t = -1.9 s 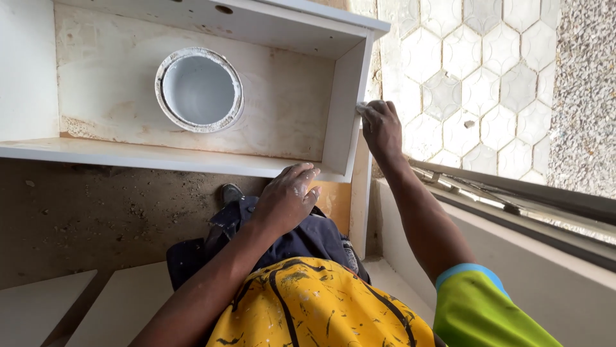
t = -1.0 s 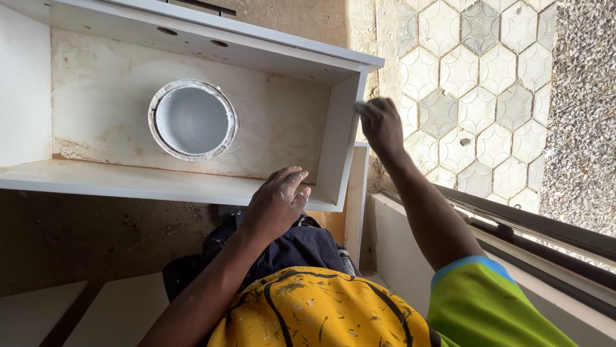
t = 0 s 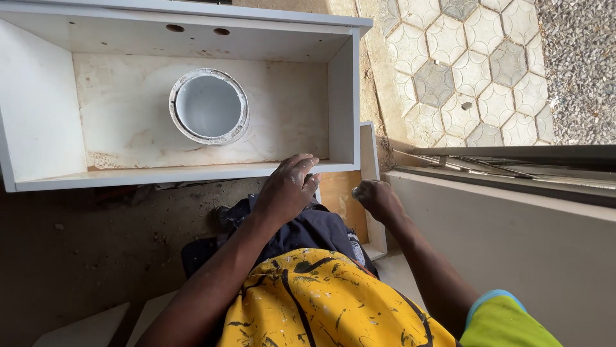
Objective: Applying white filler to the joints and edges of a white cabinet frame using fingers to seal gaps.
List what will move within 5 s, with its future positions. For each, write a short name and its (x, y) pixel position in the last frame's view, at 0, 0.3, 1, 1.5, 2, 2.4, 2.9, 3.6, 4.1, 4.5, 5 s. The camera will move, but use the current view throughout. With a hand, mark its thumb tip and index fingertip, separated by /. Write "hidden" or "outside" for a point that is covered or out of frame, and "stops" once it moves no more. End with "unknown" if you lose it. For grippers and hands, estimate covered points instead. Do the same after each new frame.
small paint-soaked sponge wad: (358, 192) (326, 187) (209, 100) (216, 101) (228, 112) (217, 115) (227, 139) (318, 121) (368, 75) (370, 28) (360, 71)
left hand: (315, 176)/(316, 160) (251, 207)/(249, 188) (211, 153)/(197, 138) (199, 155)/(188, 141) (182, 155)/(172, 142) (169, 160)/(165, 144) (175, 155)/(182, 139) (260, 164)/(263, 152) (308, 154)/(305, 141) (313, 144)/(309, 132) (316, 142)/(312, 130)
right hand: (365, 197)/(358, 193) (329, 198)/(331, 183) (214, 106)/(211, 101) (218, 102)/(220, 100) (224, 105)/(225, 114) (208, 110)/(211, 118) (240, 139)/(236, 144) (322, 125)/(320, 119) (375, 79)/(371, 74) (376, 30)/(369, 26) (361, 74)/(362, 76)

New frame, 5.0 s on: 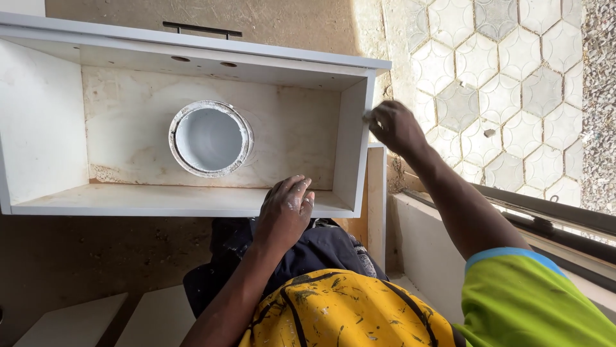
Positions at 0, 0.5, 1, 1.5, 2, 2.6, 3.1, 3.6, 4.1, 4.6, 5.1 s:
small paint-soaked sponge wad: (369, 118) (378, 75) (366, 162) (379, 86) (374, 78) (359, 214) (251, 249) (181, 250) (207, 145) (221, 129) (221, 135)
left hand: (310, 196)/(308, 180) (327, 186)/(326, 170) (330, 184)/(329, 170) (327, 189)/(327, 175) (323, 185)/(322, 171) (318, 216)/(320, 198) (199, 278)/(204, 253) (146, 284)/(152, 262) (142, 228)/(133, 207) (146, 213)/(137, 195) (144, 210)/(139, 192)
right hand: (369, 121)/(370, 122) (375, 78)/(377, 72) (372, 163)/(367, 161) (384, 85)/(381, 88) (373, 82)/(377, 83) (361, 216)/(360, 214) (253, 260)/(254, 244) (187, 260)/(188, 242) (206, 148)/(205, 142) (225, 135)/(225, 129) (217, 128)/(219, 136)

